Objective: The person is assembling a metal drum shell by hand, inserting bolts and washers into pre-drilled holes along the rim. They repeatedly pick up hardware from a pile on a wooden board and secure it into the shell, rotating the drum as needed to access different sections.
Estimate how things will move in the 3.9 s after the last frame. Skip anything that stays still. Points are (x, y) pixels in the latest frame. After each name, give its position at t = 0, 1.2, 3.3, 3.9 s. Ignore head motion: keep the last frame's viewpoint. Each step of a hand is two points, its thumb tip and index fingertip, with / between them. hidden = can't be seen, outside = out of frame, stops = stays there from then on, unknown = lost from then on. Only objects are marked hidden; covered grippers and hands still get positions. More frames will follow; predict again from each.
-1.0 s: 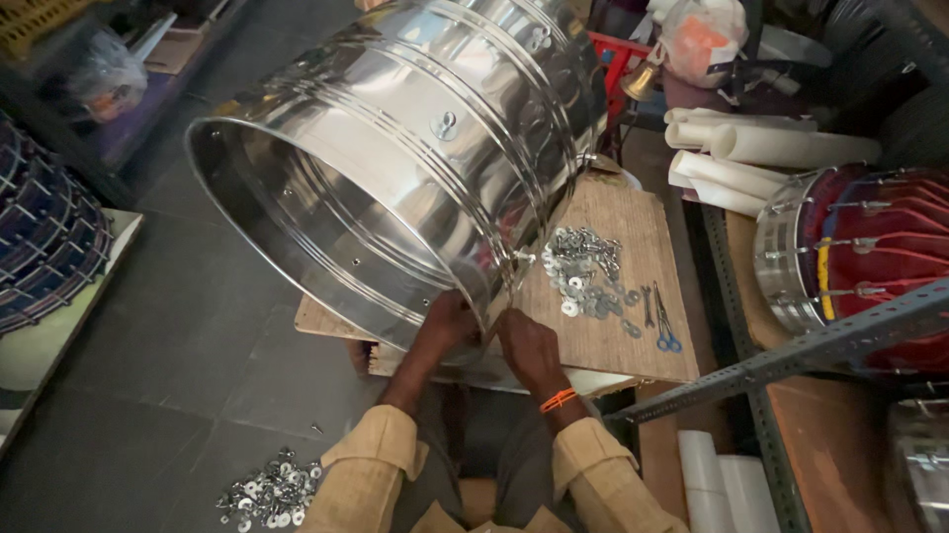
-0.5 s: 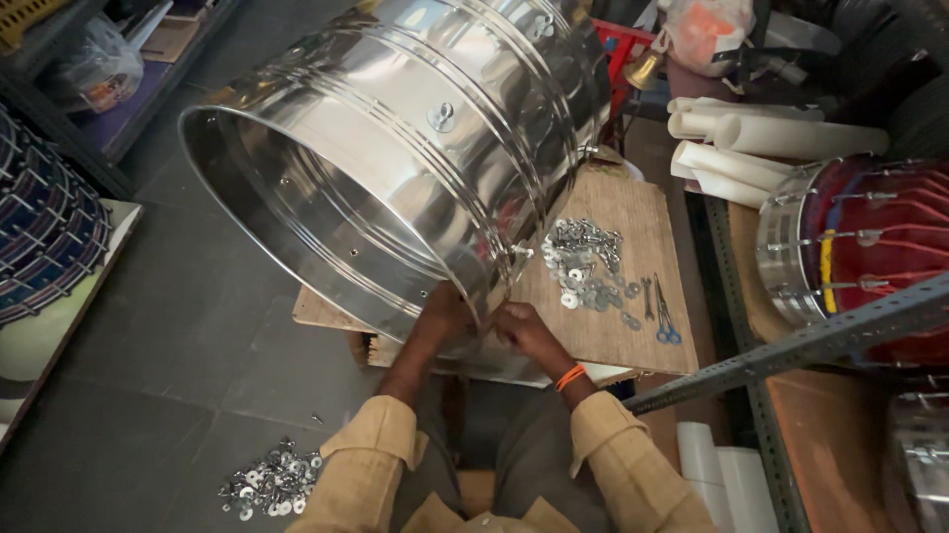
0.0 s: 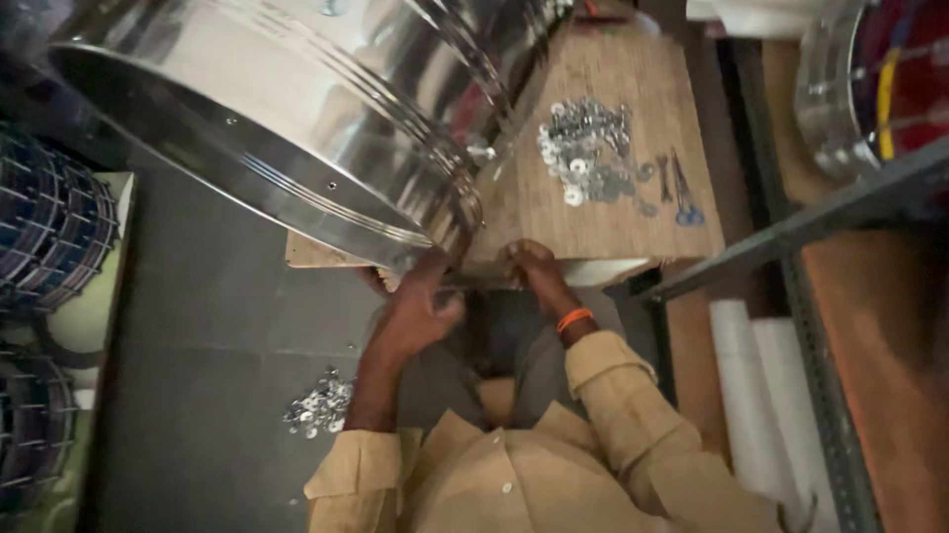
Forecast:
shiny steel drum shell: (319, 96) (315, 80) (356, 119) (353, 104)
left hand: (456, 292)/(451, 258) (415, 193)/(343, 169) (447, 302)/(435, 308) (443, 334)/(429, 317)

